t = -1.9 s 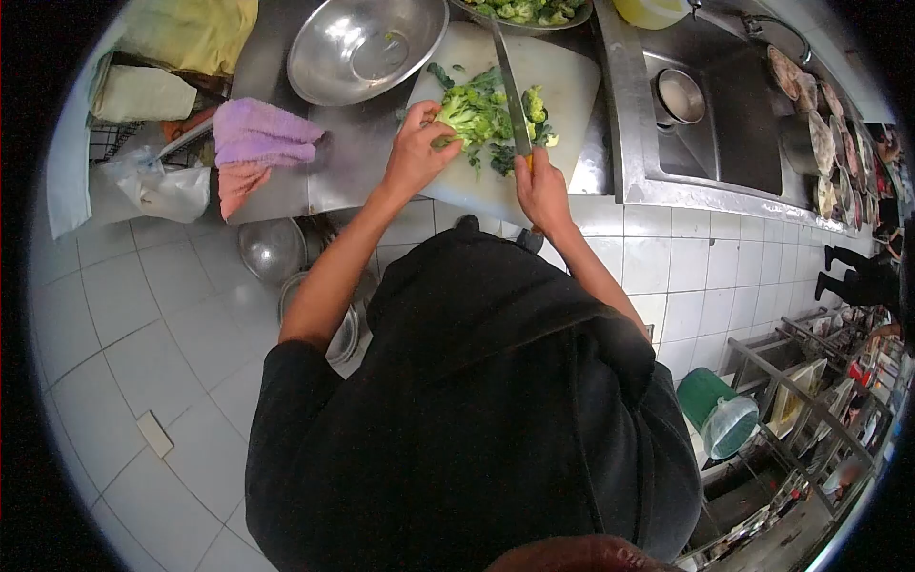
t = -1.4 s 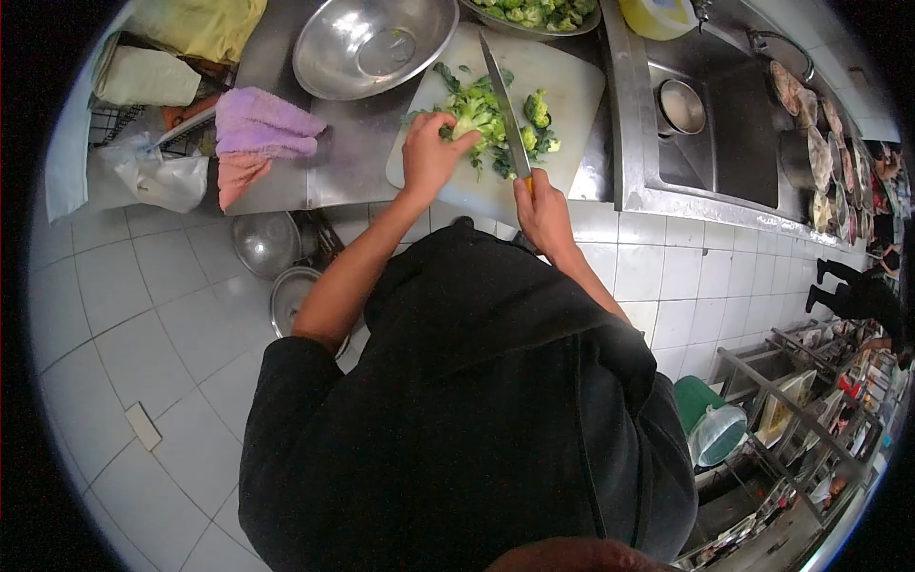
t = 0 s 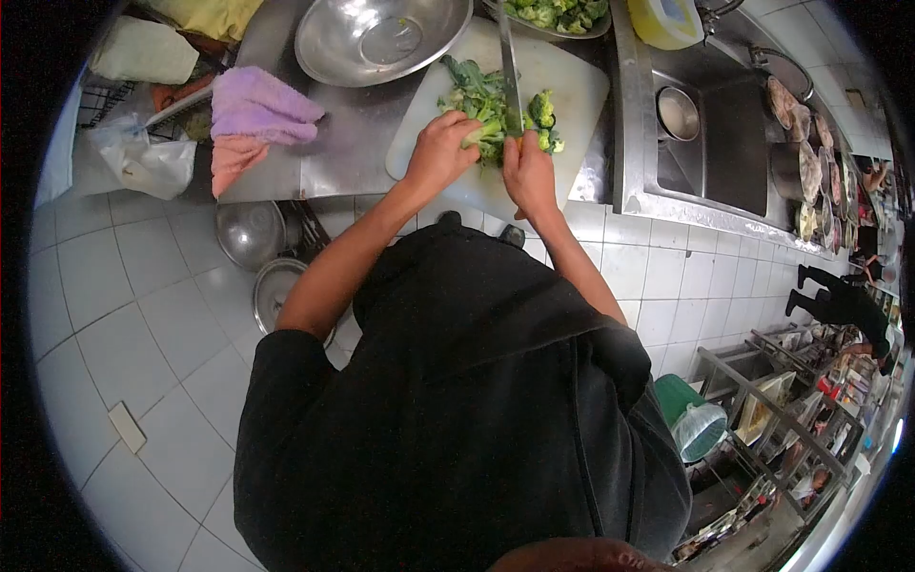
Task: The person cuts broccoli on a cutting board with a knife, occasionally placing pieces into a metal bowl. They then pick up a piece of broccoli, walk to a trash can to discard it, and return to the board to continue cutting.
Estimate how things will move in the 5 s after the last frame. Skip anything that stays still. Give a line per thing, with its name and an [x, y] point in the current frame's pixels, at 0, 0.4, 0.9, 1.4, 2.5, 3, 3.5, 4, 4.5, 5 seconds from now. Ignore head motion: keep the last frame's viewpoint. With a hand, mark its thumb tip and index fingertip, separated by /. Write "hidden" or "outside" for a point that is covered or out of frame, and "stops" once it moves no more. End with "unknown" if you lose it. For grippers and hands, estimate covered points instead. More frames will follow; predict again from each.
knife with orange handle: [512, 93] [541, 82] [506, 100] [496, 99] [504, 96] [506, 84] [519, 99] [495, 110] stops
broccoli head with stalk: [485, 126] [484, 126] [485, 133] [483, 133] [481, 123] [480, 120] [472, 126] [468, 139] stops
left hand: [473, 146]/[478, 121] [465, 139]/[461, 117] [471, 147]/[479, 126] [471, 146]/[479, 127] [469, 132]/[464, 109] [472, 135]/[466, 109] [456, 140]/[451, 112] [452, 158]/[455, 135] [467, 150]/[452, 141] [443, 154]/[459, 134]
right hand: [508, 141]/[518, 143] [535, 133]/[543, 136] [508, 152]/[519, 153] [501, 146]/[512, 148] [505, 145]/[516, 147] [499, 137]/[510, 140] [515, 145]/[525, 150] [496, 155]/[507, 159] stops

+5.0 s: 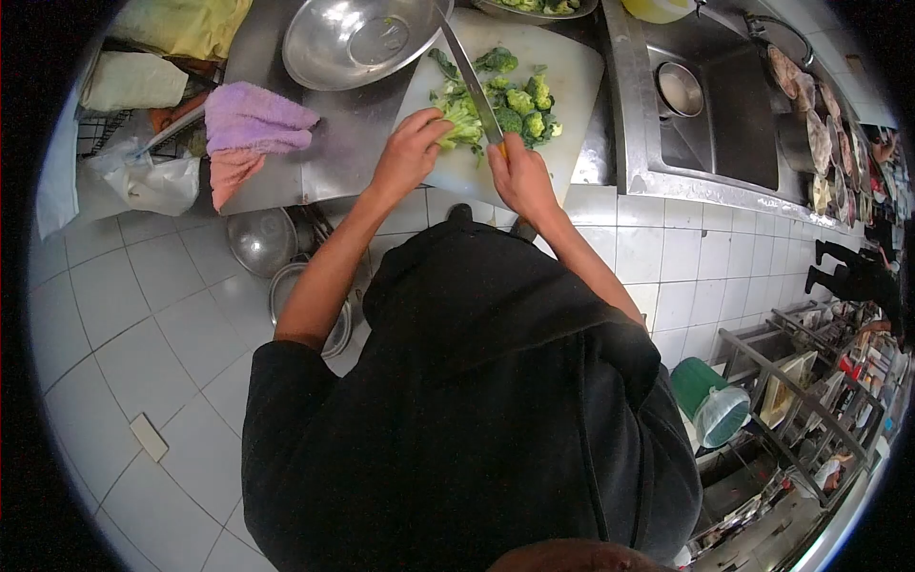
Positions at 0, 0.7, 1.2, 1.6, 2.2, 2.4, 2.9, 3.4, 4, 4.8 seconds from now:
knife with orange handle: [482, 104] [469, 91] [509, 70] [473, 81] [498, 77] [512, 74] [491, 84] [486, 92] [492, 100] [513, 69]
broccoli head with stalk: [459, 126] [463, 120] [469, 113] [463, 115] [466, 113] [461, 117] [475, 127] [476, 126] [479, 127] [466, 118]
left hand: [435, 147]/[448, 125] [440, 144]/[461, 125] [450, 142]/[455, 120] [452, 136]/[455, 117] [446, 136]/[448, 115] [442, 135]/[446, 114] [454, 141]/[465, 129] [454, 139]/[466, 128] [454, 137]/[467, 128] [443, 137]/[448, 113]
right hand: [491, 150]/[503, 146] [478, 133]/[492, 134] [511, 117]/[522, 122] [482, 131]/[493, 130] [498, 127]/[508, 131] [511, 120]/[520, 126] [496, 136]/[507, 140] [494, 140]/[505, 142] [501, 142]/[512, 145] [518, 116]/[529, 122]

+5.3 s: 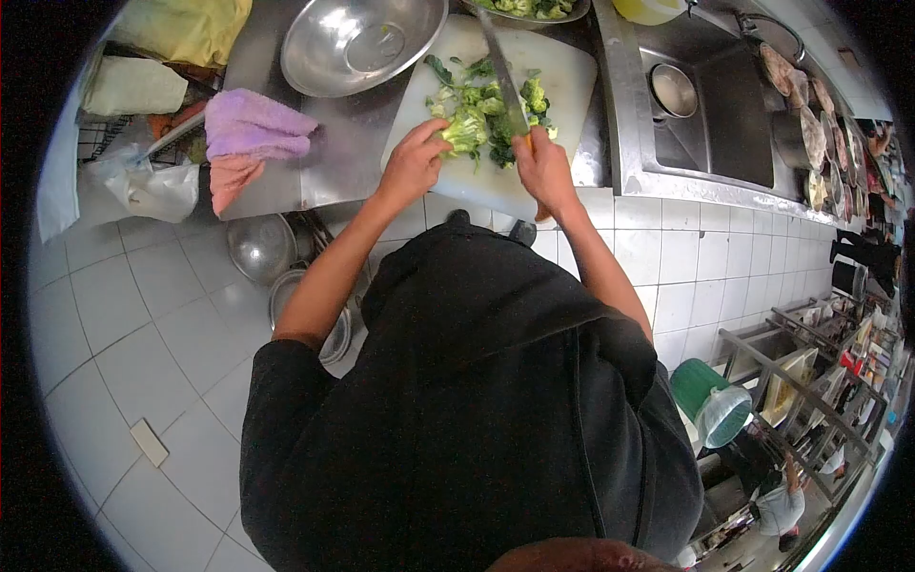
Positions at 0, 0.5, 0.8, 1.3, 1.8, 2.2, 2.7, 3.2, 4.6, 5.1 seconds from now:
knife with orange handle: [510, 97] [477, 127] [476, 131] [497, 152] [499, 177] [506, 187] [479, 164] [466, 154] [663, 392] [648, 426]
broccoli head with stalk: [465, 132] [461, 141] [461, 139] [460, 140] [440, 145] [448, 146] [438, 144] [430, 146] [750, 303] [741, 385]
left hand: [437, 156]/[447, 145] [434, 161]/[445, 155] [434, 157]/[445, 150] [433, 162]/[441, 154] [431, 164]/[428, 140] [434, 167]/[441, 143] [428, 159]/[433, 131] [421, 163]/[415, 134] [749, 297]/[747, 297] [746, 379]/[739, 378]
right hand: [516, 138]/[529, 145] [490, 168]/[502, 170] [488, 175]/[499, 178] [511, 191]/[522, 193] [517, 212]/[529, 214] [528, 225]/[541, 225] [493, 198]/[506, 197] [480, 189]/[491, 185] [666, 389]/[662, 388] [648, 421]/[645, 418]

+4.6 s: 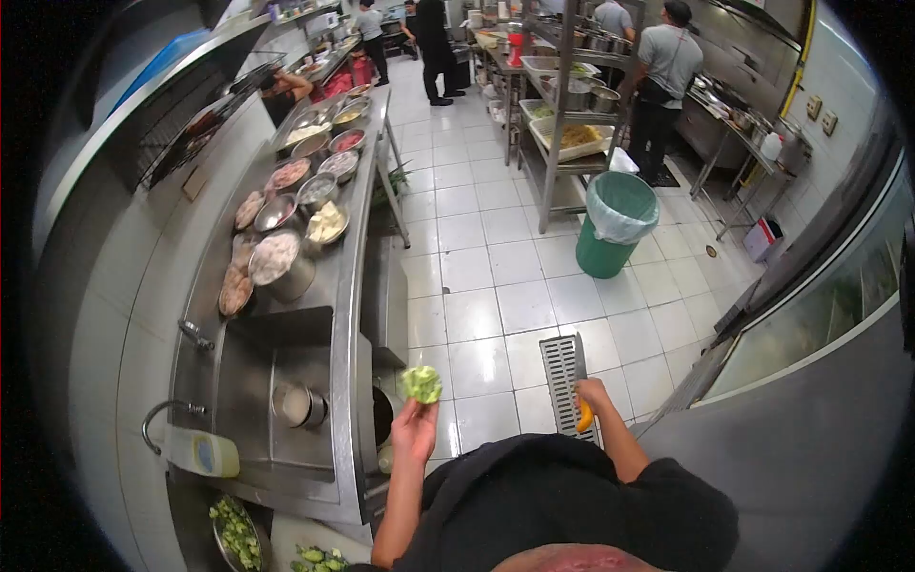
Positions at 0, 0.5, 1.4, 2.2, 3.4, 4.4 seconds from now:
knife with orange handle: [580, 386] [627, 382] [542, 437] [317, 522] [330, 552] [341, 551]
broccoli head with stalk: [420, 385] [553, 282] hidden hidden hidden hidden
broccoli floret: [312, 557] [312, 557] [312, 557] [312, 557] [306, 549] [250, 568]
left hand: [410, 398]/[417, 386] [543, 282]/[547, 285] [615, 384]/[617, 391] [376, 571]/outside [307, 556]/[297, 547] outside/[244, 566]
right hand: [576, 384]/[576, 389] [619, 387]/[616, 392] [537, 428]/[528, 425] [323, 511]/[326, 499] [345, 551]/[350, 542] [361, 556]/[370, 549]

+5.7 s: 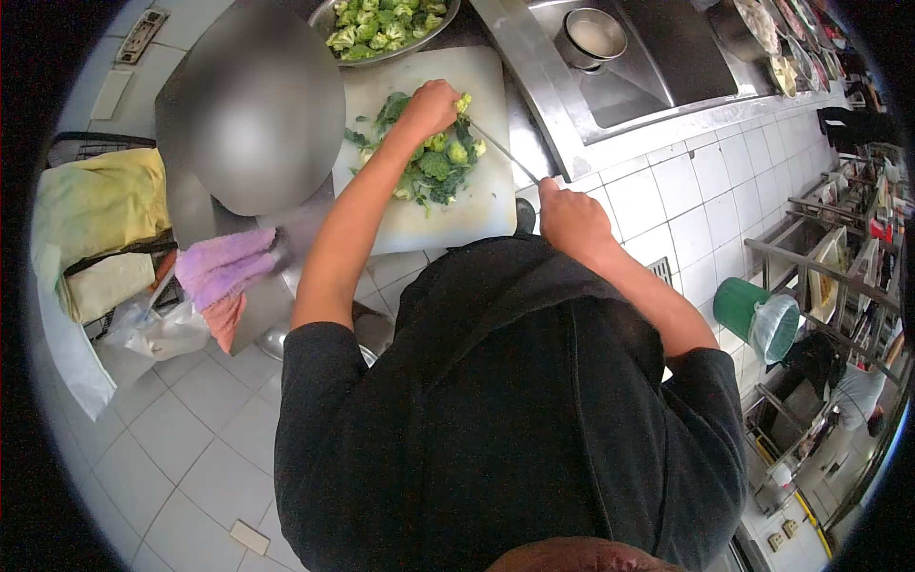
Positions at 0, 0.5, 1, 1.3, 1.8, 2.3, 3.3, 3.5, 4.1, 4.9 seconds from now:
knife with orange handle: [520, 166] [540, 175] [538, 177] [519, 173] [505, 159] [540, 163] [534, 175] [526, 168] [527, 164] [525, 174]
broccoli floret: [462, 103] [429, 66] hidden hidden hidden hidden hidden hidden hidden hidden
broccoli floret: [397, 104] [400, 106] [403, 107] [419, 100] [428, 103] hidden hidden hidden hidden hidden
broccoli floret: hidden [432, 138] [432, 138] [432, 138] [432, 138] [432, 138] [435, 101] [436, 102] [455, 105] hidden
left hand: [451, 108]/[459, 99] [424, 70]/[417, 60] [399, 117]/[398, 94] [414, 113]/[411, 95] [424, 116]/[421, 97] [380, 35]/[359, 21] [429, 115]/[435, 91] [432, 113]/[440, 88] [443, 111]/[450, 95] [450, 116]/[454, 103]
right hand: [553, 203]/[555, 201] [569, 206]/[576, 201] [563, 207]/[571, 206] [548, 200]/[554, 198] [532, 183]/[538, 181] [564, 191]/[572, 189] [563, 206]/[569, 204] [558, 199]/[563, 196] [556, 195]/[565, 193] [556, 202]/[553, 198]

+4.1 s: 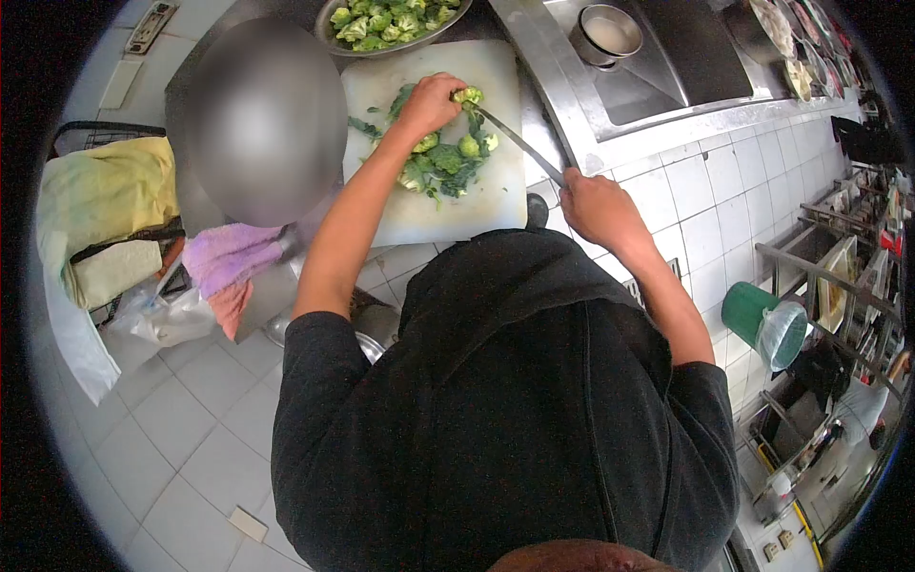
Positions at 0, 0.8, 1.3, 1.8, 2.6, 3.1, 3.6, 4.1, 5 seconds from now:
knife with orange handle: [539, 159] [537, 169] [546, 169] [559, 174] [523, 150] [519, 142] [517, 141] [559, 163] [561, 172]
broccoli floret: [446, 157] [446, 157] [446, 157] [448, 139] [450, 92] [448, 94] [446, 93] [455, 89] hidden
left hand: [455, 103]/[463, 87] [462, 109]/[467, 96] [414, 63]/[404, 33] [443, 140]/[448, 123] [443, 101]/[441, 85] [432, 100]/[437, 87] [423, 100]/[429, 86] [447, 99]/[459, 80] [398, 178]/[414, 140]
right hand: [567, 191]/[577, 189] [567, 198]/[564, 194] [577, 198]/[578, 201] [587, 205]/[593, 204] [556, 177]/[554, 173] [547, 172]/[553, 169] [547, 170]/[550, 161] [587, 192]/[593, 192] [588, 204]/[598, 208]

